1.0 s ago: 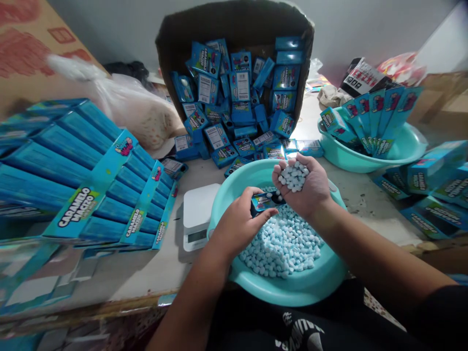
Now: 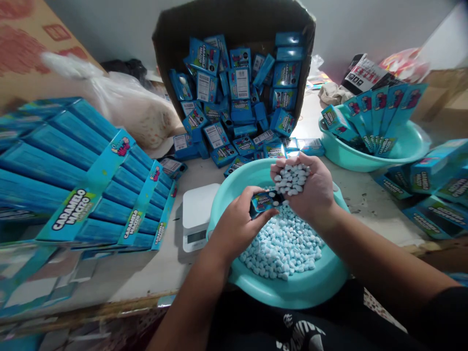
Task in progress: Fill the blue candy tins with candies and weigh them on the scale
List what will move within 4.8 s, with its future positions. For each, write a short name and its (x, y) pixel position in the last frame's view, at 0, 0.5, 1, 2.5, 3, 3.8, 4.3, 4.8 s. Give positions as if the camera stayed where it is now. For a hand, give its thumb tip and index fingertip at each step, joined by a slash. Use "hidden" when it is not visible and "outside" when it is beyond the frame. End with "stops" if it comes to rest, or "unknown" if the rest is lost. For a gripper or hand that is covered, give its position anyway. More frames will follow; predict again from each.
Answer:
blue candy tin: (265, 203) (266, 201) (266, 203) (251, 195) (248, 197) (233, 186) (231, 184) (241, 184)
left hand: (278, 210)/(266, 193) (278, 210)/(266, 191) (279, 213)/(269, 193) (261, 197)/(256, 179) (260, 198)/(257, 182) (242, 187)/(238, 178) (240, 185)/(236, 177) (250, 184)/(250, 180)
right hand: (298, 152)/(294, 162) (296, 152)/(287, 163) (294, 157)/(283, 162) (258, 183)/(260, 192) (256, 186)/(259, 184) (248, 258)/(241, 228) (251, 199)/(251, 191) unknown

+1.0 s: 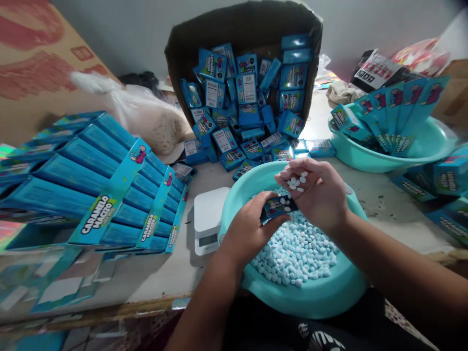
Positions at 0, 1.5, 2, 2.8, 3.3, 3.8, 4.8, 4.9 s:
blue candy tin: (277, 207) (262, 199) (260, 201) (245, 191) (242, 188) (252, 188) (253, 191) (260, 197)
handful of pale blue candies: hidden hidden hidden hidden hidden hidden (288, 195) (298, 188)
left hand: (292, 217)/(280, 197) (273, 201)/(267, 183) (271, 202)/(268, 186) (253, 191)/(249, 182) (251, 190)/(248, 182) (261, 188)/(261, 184) (263, 192)/(249, 170) (269, 198)/(256, 173)
right hand: (306, 161)/(295, 166) (269, 187)/(271, 196) (267, 190)/(270, 188) (260, 263)/(251, 232) (261, 202)/(260, 194) unknown

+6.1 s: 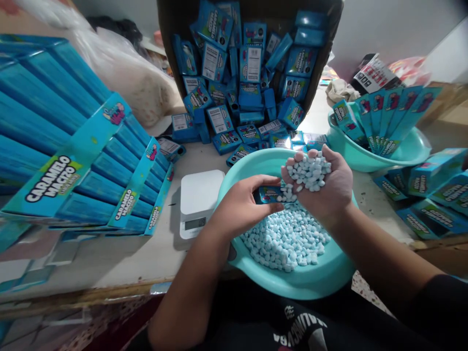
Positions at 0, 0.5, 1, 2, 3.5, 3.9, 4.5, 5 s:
blue candy tin: (273, 194) (271, 192) (265, 186) (258, 181) (166, 144) (197, 178) stops
handful of pale blue candies: (309, 173) (305, 175) (286, 183) hidden hidden hidden hidden hidden
left hand: (284, 206)/(282, 182) (284, 203)/(281, 182) (279, 195)/(272, 174) (270, 186)/(252, 181) (185, 147)/(164, 158) (200, 177)/(190, 180) (283, 261)/(262, 255) (279, 227)/(269, 212)
right hand: (323, 146)/(315, 158) (324, 143)/(315, 159) (291, 162)/(275, 166) (274, 185)/(268, 179) (267, 228)/(259, 212) (269, 250)/(255, 215) (271, 143)/(284, 139) (291, 110)/(306, 105)

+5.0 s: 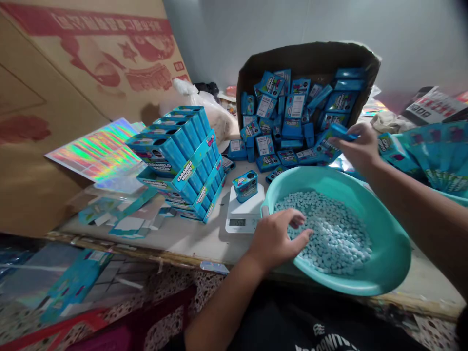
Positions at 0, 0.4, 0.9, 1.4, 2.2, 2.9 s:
blue candy tin: (339, 137) (331, 200) (307, 174) (301, 176) (301, 177) (296, 174)
left hand: (311, 233)/(303, 219) (324, 205)/(322, 186) (314, 189)/(295, 172) (307, 186)/(292, 175) (303, 189)/(296, 175) (303, 184)/(289, 168)
right hand: (329, 140)/(343, 136) (324, 184)/(319, 183) (285, 239)/(278, 225) (300, 201)/(295, 196) (290, 213)/(281, 228) (307, 189)/(300, 190)

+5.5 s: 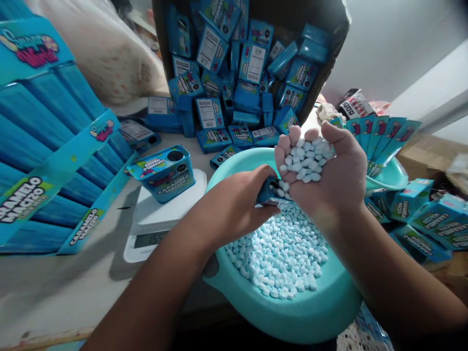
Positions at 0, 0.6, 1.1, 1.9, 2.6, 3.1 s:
blue candy tin: (271, 191) (271, 191) (271, 191) (277, 190) (264, 177) (263, 179)
handful of pale blue candies: (307, 160) (310, 160) (306, 163) (294, 190) hidden hidden
left hand: (276, 208)/(277, 184) (278, 208)/(275, 188) (277, 208)/(276, 185) (277, 205)/(275, 184) (265, 190)/(261, 171) (262, 189)/(260, 172)
right hand: (323, 119)/(318, 138) (331, 113)/(324, 135) (333, 112)/(321, 133) (354, 88)/(283, 118) (278, 169)/(276, 175) (276, 169)/(273, 175)

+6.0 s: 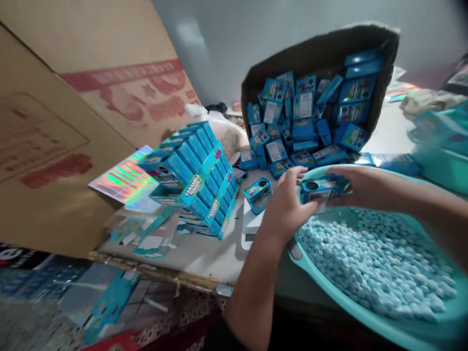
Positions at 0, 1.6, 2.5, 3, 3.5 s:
blue candy tin: (258, 195) (132, 165) (151, 167) (145, 169) (168, 164)
blue candy tin: (323, 188) (312, 174) (311, 179) stops
left hand: (315, 198)/(303, 171) (147, 181)/(155, 146) (172, 161)/(156, 148) (167, 158)/(147, 143) (183, 170)/(152, 151)
right hand: (323, 201)/(322, 184) (314, 179)/(325, 169) (312, 184)/(319, 171) (310, 184)/(319, 174) (312, 185)/(321, 175)

